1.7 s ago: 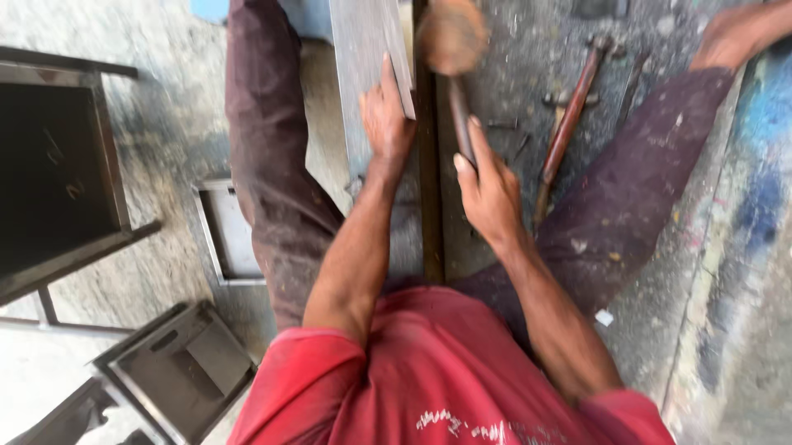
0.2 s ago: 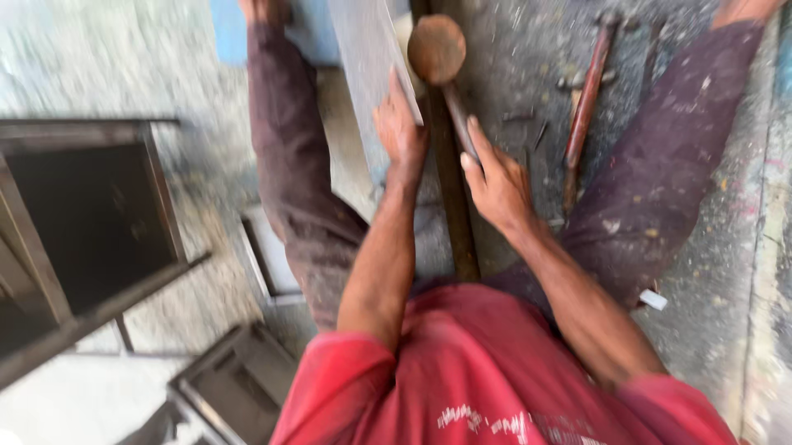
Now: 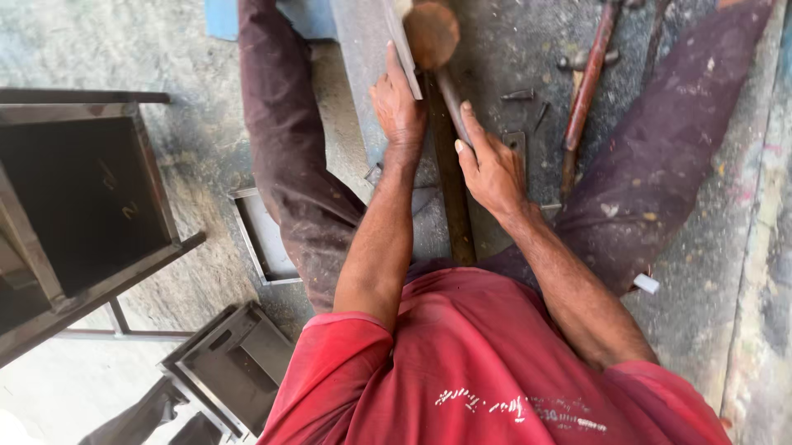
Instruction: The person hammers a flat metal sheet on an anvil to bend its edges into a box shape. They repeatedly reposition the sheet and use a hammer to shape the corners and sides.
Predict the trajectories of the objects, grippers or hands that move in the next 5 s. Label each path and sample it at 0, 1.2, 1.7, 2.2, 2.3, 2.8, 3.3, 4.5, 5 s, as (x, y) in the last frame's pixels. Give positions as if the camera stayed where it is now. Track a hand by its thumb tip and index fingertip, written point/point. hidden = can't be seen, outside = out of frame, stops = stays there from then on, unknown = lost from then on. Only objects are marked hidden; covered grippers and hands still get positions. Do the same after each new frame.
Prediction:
bent metal sheet: (403, 43) (400, 32) (398, 33) (307, 100) (324, 102) (352, 79) (355, 81) (318, 90) (363, 80)
wooden mallet: (439, 62) (479, 14) (470, 34) (490, 120) stops
red-handled ball-peen hammer: (592, 72) (592, 72) (592, 72) (592, 72) (592, 72) (606, 57) (606, 52) (521, 211) (518, 220)
wide-bladed steel chisel: (418, 200) (418, 200) (418, 200) (418, 200) (418, 200) (418, 200) (418, 200) (293, 113) (339, 80)
left hand: (422, 79)/(386, 45) (417, 79)/(385, 46) (410, 70)/(394, 56) (284, 70)/(284, 68) (299, 69)/(297, 79) (334, 11)/(338, 39) (339, 84)/(361, 82) (314, 92)/(307, 80) (341, 54)/(349, 41)
right hand: (463, 147)/(469, 109) (486, 89)/(490, 61) (485, 102)/(485, 73) (495, 161)/(502, 138) (498, 164)/(510, 142) (571, 110)/(596, 101) (578, 100)/(588, 91) (559, 261)/(551, 256) (548, 263)/(541, 258)

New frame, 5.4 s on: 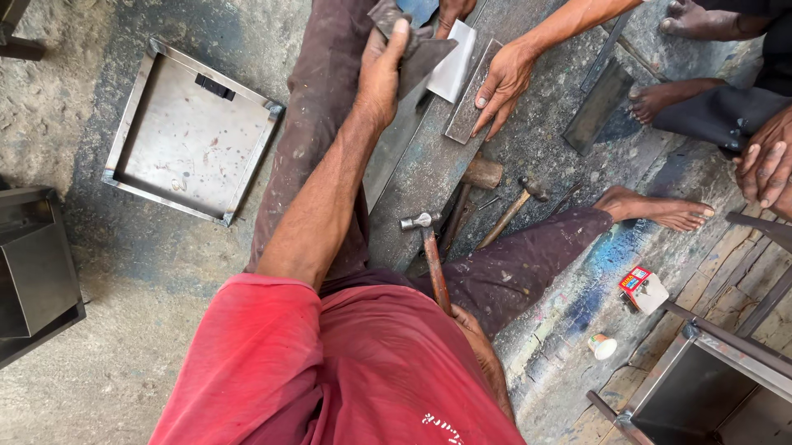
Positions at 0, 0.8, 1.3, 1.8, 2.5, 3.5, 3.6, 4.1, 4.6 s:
red-handled ball-peen hammer: (436, 266) (547, 112) (735, 168) (441, 216) hidden (568, 147) (563, 105) (567, 88) (521, 97)
wide-bladed steel chisel: (408, 44) (473, 47) (472, 51) (477, 50) (480, 52) (470, 48) stops
left hand: (406, 23)/(414, 11) (482, 68)/(476, 16) (478, 71)/(474, 31) (483, 73)/(478, 35) (486, 75)/(485, 30) (478, 72)/(477, 34) (477, 71)/(474, 34) (474, 70)/(470, 37) (477, 71)/(477, 29)
right hand: (445, 314)/(436, 306) (547, 187)/(563, 160) (644, 180)/(688, 140) (453, 243)/(444, 227) (377, 134)/(385, 128) (544, 234)/(563, 202) (549, 191)/(566, 156) (576, 161)/(589, 131) (548, 156)/(566, 118)

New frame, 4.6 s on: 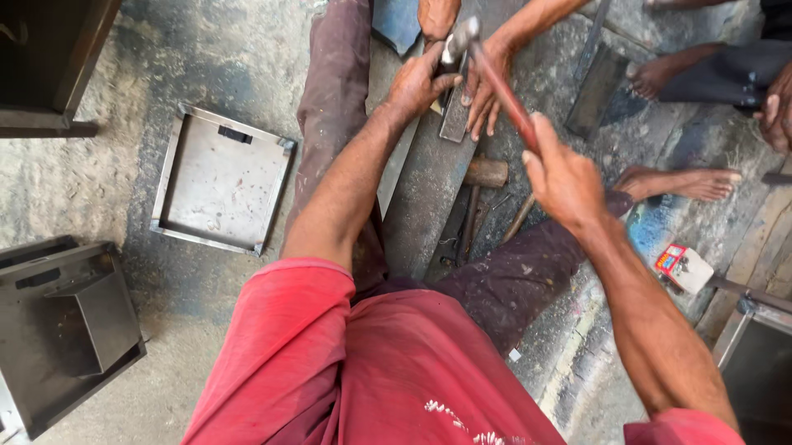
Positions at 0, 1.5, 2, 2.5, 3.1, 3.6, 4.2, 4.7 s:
bent metal sheet: (439, 99) (439, 99) (439, 99) (439, 99) (439, 99) (427, 20) outside outside
red-handled ball-peen hammer: (502, 93) (540, 50) (628, 41) (525, 209) (511, 262) (516, 272) (507, 281) (510, 270)
wide-bladed steel chisel: (450, 59) (450, 69) (457, 57) (431, 84) (416, 194) stops
left hand: (463, 78)/(457, 41) (463, 85)/(456, 50) (464, 70)/(455, 40) (441, 95)/(436, 80) (412, 189)/(391, 173) (392, 73)/(368, 64) (406, 30)/(397, 28) outside
right hand: (537, 142)/(547, 104) (567, 150)/(591, 95) (587, 139)/(628, 82) (521, 254)/(538, 223) (503, 303)/(518, 278) (504, 309)/(515, 289) (495, 315)/(505, 304) (496, 308)/(506, 290)

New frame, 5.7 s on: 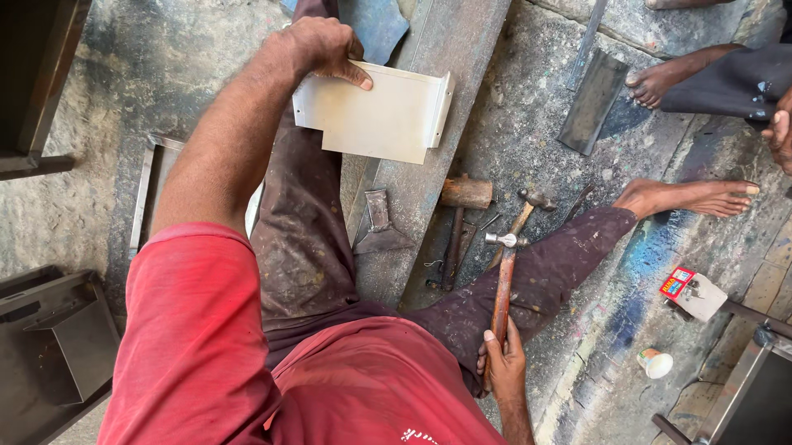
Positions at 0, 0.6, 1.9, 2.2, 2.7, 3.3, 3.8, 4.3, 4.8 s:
bent metal sheet: (374, 111) (376, 118) (395, 122) (412, 135) (415, 133) (378, 141) (358, 153) (343, 162) (338, 166)
red-handled ball-peen hammer: (504, 290) (508, 279) (527, 207) (497, 226) (469, 150) (456, 143) (454, 150) (457, 164) (459, 178)
left hand: (366, 93)/(353, 62) (388, 101)/(374, 62) (389, 78)/(378, 48) (336, 120)/(397, 117) (326, 147)/(387, 135) (332, 146)/(391, 132) (329, 152)/(391, 130) (344, 144)/(395, 125) (344, 143)/(396, 123)
right hand: (489, 334)/(501, 312) (494, 323)/(512, 300) (511, 261)/(535, 235) (486, 269)/(506, 246) (465, 215)/(481, 190) (458, 203)/(471, 176) (454, 215)/(468, 188) (453, 226)/(468, 201) (453, 239)/(468, 213)

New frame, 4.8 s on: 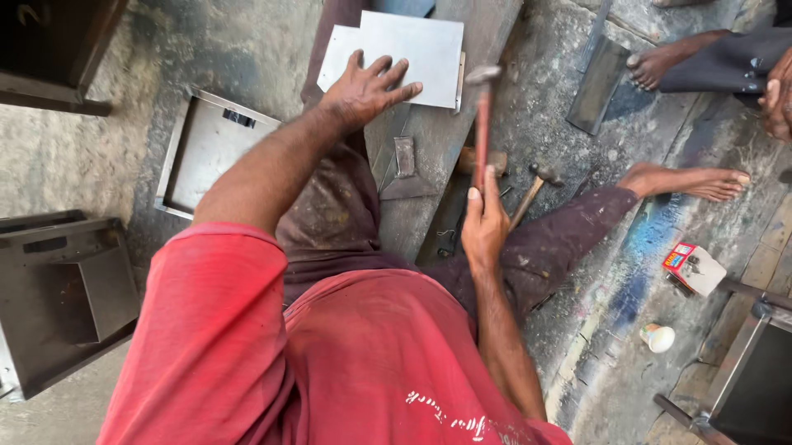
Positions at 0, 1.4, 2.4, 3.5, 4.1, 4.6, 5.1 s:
red-handled ball-peen hammer: (481, 133) (464, 153) (474, 115) (463, 122) (456, 158) (453, 217) (495, 221)
left hand: (370, 104)/(421, 85) (371, 97)/(419, 79) (363, 103)/(419, 86) (351, 92)/(407, 82) (356, 96)/(409, 79) (391, 90)/(377, 99) (378, 70)/(375, 88)
right hand: (472, 192)/(488, 168) (461, 206)/(476, 183) (469, 172)/(484, 147) (459, 176)/(475, 150) (450, 208)/(466, 184) (455, 253)/(461, 231) (472, 235)/(495, 221)

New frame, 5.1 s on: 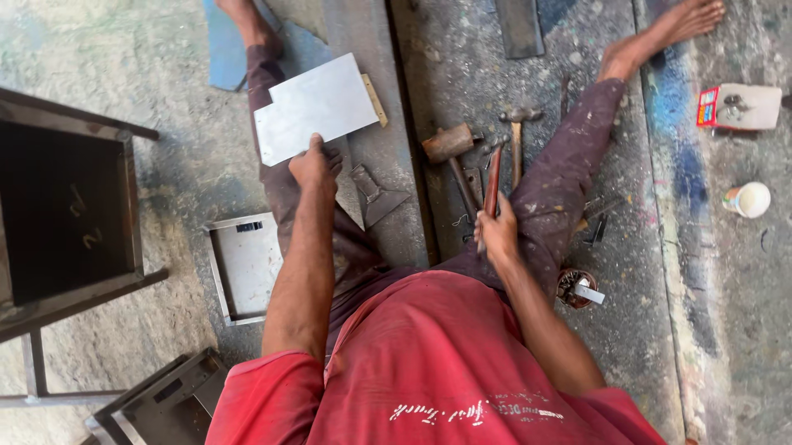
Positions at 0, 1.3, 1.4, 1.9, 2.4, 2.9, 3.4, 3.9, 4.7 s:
bent metal sheet: (318, 109) (377, 95) (374, 99) (371, 112) stops
left hand: (316, 129)/(324, 144) (401, 101)/(387, 66) (402, 106)/(385, 71) (399, 116)/(380, 82) (403, 117)/(382, 81) (407, 122)/(390, 82) (395, 153)/(392, 85) stops
right hand: (478, 209)/(495, 184) (458, 197)/(468, 180) (450, 174)/(460, 157) (413, 134)/(412, 133) (406, 142)/(410, 136) (408, 143)/(409, 138) (408, 140)/(409, 132) (408, 143)/(409, 133) (446, 199)/(449, 200)

